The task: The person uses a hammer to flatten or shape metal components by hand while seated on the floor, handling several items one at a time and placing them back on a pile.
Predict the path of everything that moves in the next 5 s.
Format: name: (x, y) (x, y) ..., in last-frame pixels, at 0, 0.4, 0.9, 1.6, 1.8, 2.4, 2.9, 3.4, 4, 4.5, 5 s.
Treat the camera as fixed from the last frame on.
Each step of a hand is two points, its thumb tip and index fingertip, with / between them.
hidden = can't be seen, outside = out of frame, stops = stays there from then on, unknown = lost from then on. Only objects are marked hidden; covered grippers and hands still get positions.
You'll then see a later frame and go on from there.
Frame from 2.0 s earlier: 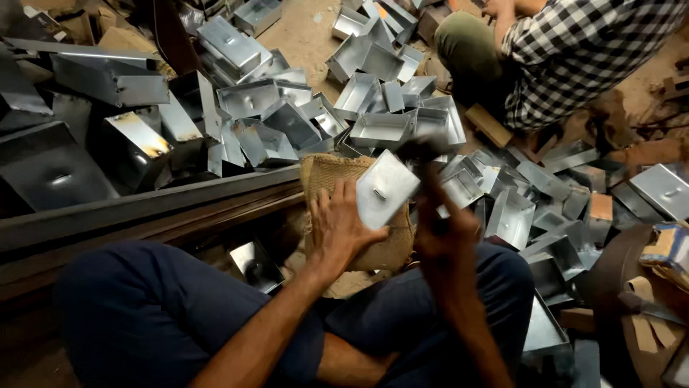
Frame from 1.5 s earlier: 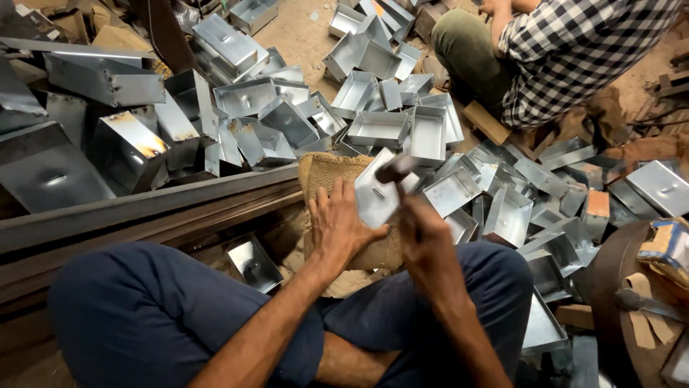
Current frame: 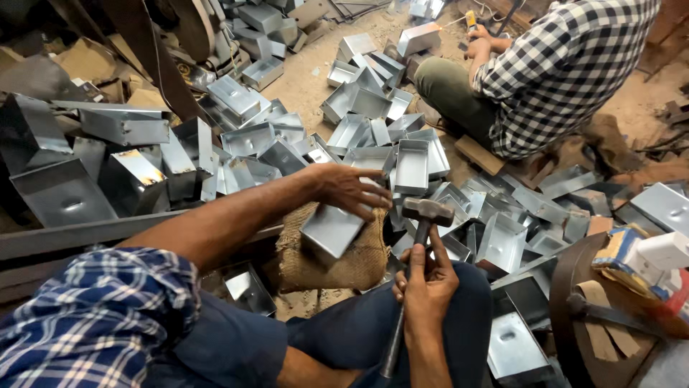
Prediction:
metal-handled hammer: (417, 254) (418, 256) (396, 247) (396, 209) (356, 221) (346, 224) (370, 218) (373, 212) (346, 240) (354, 242) (400, 274)
small sheet-metal box: (336, 224) (356, 221) (348, 218) (347, 211) (345, 213) (345, 212) (345, 213) (348, 212) (346, 215) (346, 212) (338, 222)
left hand: (323, 187)/(371, 218) (342, 256)/(334, 192) (343, 257)/(314, 202) (341, 251)/(317, 201) (343, 249)/(313, 199) (342, 250)/(317, 203) (342, 252)/(316, 204) (345, 252)/(317, 203) (345, 256)/(314, 201) (345, 252)/(316, 208) (317, 206)/(321, 185)
right hand: (415, 247)/(429, 224) (415, 249)/(431, 226) (386, 253)/(400, 224) (388, 226)/(403, 191) (347, 228)/(349, 203) (341, 240)/(340, 199) (363, 229)/(373, 197) (364, 225)/(377, 185) (335, 240)/(336, 206) (341, 247)/(347, 222) (408, 254)/(404, 245)

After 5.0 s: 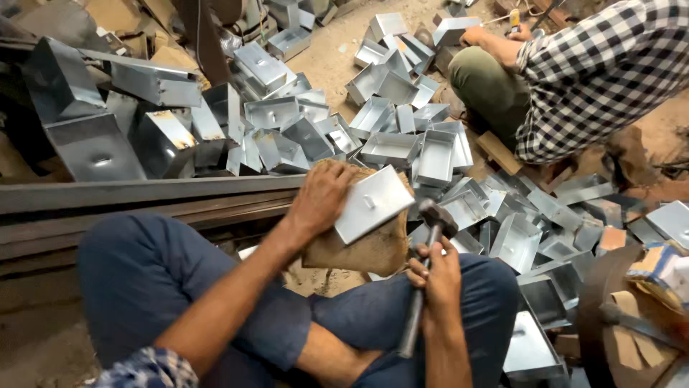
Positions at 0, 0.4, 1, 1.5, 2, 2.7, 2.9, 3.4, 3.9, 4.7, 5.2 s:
metal-handled hammer: (426, 262) (423, 264) (444, 250) (424, 251) (420, 239) (443, 214) (402, 230) (399, 230) (397, 220) (411, 203) (422, 251)
left hand: (352, 186)/(358, 166) (326, 190)/(369, 235) (393, 233)/(391, 163) (372, 240)/(354, 185) (368, 240)/(351, 186) (372, 238)/(349, 190) (373, 237)/(348, 190) (377, 236)/(348, 188) (373, 236)/(346, 189) (371, 234)/(347, 182) (371, 234)/(369, 184)
right hand: (438, 244)/(433, 234) (438, 241)/(434, 231) (453, 242)/(462, 222) (417, 243)/(438, 216) (411, 240)/(431, 212) (433, 225)/(459, 195) (390, 232)/(405, 203) (383, 230)/(394, 199) (382, 224)/(393, 190) (397, 213)/(416, 187) (430, 224)/(425, 223)

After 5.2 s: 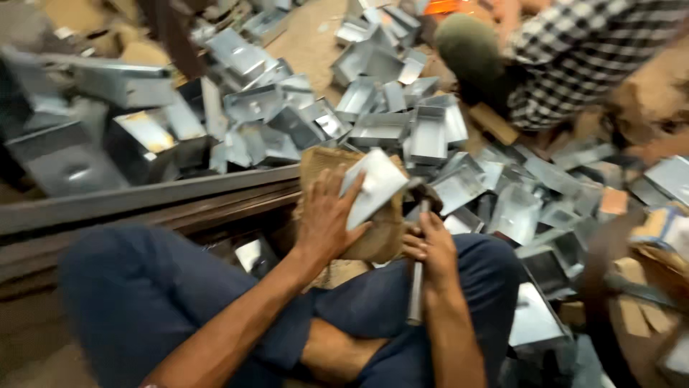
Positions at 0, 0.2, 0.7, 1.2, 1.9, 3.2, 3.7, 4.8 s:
left hand: (367, 226)/(360, 173) (366, 224)/(363, 181) (369, 224)/(371, 188) (366, 222)/(372, 186) (365, 225)/(368, 179) (365, 224)/(369, 178) (367, 226)/(345, 164) (366, 200)/(332, 162)

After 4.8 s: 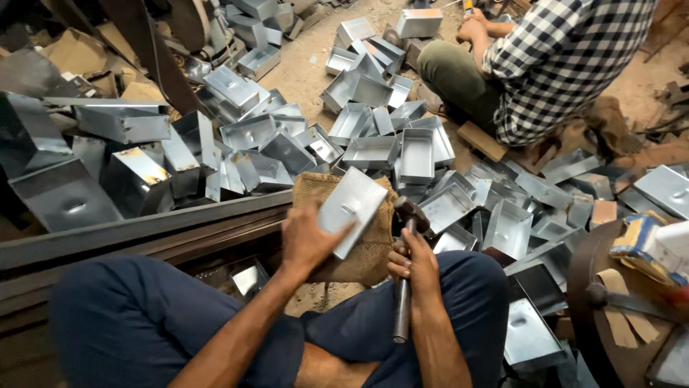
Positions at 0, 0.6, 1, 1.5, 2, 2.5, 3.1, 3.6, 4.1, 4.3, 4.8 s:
metal-handled hammer: (406, 259) (404, 259) (406, 260) (406, 261) (404, 265) (403, 265) (406, 261) (405, 260) (403, 261) (401, 258) (403, 220)
left hand: (355, 225)/(321, 190) (301, 193)/(313, 205) (302, 201)/(320, 217) (301, 200)/(316, 214) (319, 204)/(339, 184) (326, 203)/(377, 225) (312, 237)/(332, 175) (350, 245)/(323, 194) (338, 254)/(318, 199) (345, 252)/(319, 201) (348, 258)/(320, 208)
right hand: (408, 232)/(405, 234) (405, 231)/(405, 239) (405, 232)/(404, 236) (405, 232)/(404, 233) (402, 235)/(400, 238) (408, 234)/(401, 237) (424, 233)/(406, 230) (424, 233)/(406, 245) (408, 250)/(418, 233) (402, 239)/(397, 234) (393, 236)/(414, 195)

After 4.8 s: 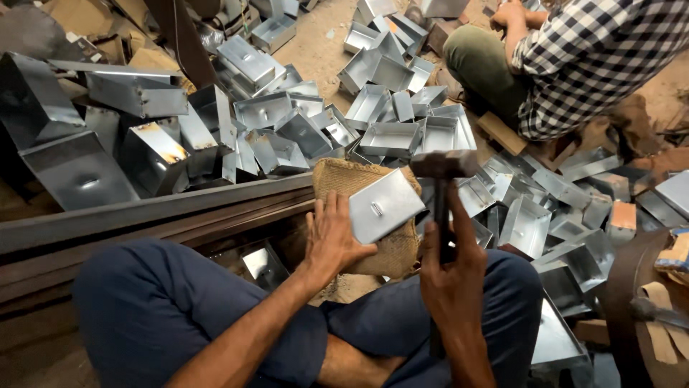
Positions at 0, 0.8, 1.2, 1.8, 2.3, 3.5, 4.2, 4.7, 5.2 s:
metal-handled hammer: (441, 216) (397, 232) (388, 241) (410, 242) (412, 248) (430, 267) (412, 251) (405, 250) (448, 240)
small sheet-metal box: (383, 207) (381, 208) (381, 208) (377, 206) (376, 203) (370, 218) (373, 215) stops
left hand: (373, 250)/(345, 198) (373, 250)/(342, 196) (378, 252)/(343, 198) (377, 248)/(344, 196) (375, 248)/(343, 201) (353, 206)/(402, 204) (365, 259)/(340, 199) (367, 253)/(343, 198) (366, 259)/(341, 197)
right hand: (431, 232)/(454, 191) (389, 247)/(395, 203) (379, 255)/(383, 214) (406, 256)/(416, 212) (418, 248)/(406, 219) (447, 245)/(431, 237) (407, 245)/(410, 225) (400, 248)/(422, 218) (437, 251)/(438, 248)

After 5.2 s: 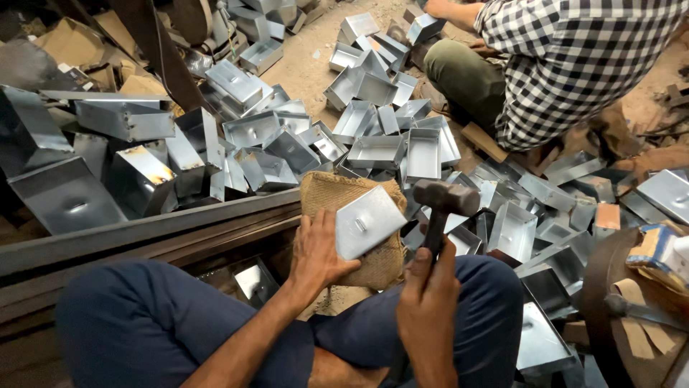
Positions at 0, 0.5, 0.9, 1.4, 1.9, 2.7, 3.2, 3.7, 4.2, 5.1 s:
metal-handled hammer: (432, 244) (433, 225) (414, 225) (411, 220) (410, 251) (416, 268) (430, 270) (408, 259) (389, 226) (410, 275)
small sheet-metal box: (367, 223) (368, 221) (367, 222) (367, 219) (361, 216) (352, 231) (363, 225) (366, 220) (365, 222) (356, 224)
left hand: (357, 266)/(331, 207) (359, 265)/(331, 207) (358, 263)/(331, 210) (359, 263)/(331, 207) (358, 257)/(328, 201) (358, 217)/(395, 208) (324, 240)/(388, 200) (349, 257)/(333, 197) (347, 259)/(335, 199) (338, 191)/(381, 198)
right hand: (421, 254)/(423, 252) (419, 242)/(420, 239) (407, 244)/(408, 246) (406, 236)/(405, 240) (416, 247)/(392, 252) (440, 249)/(400, 254) (473, 256)/(413, 252) (407, 255)/(392, 255) (378, 242)/(387, 236) (416, 266)/(397, 268)

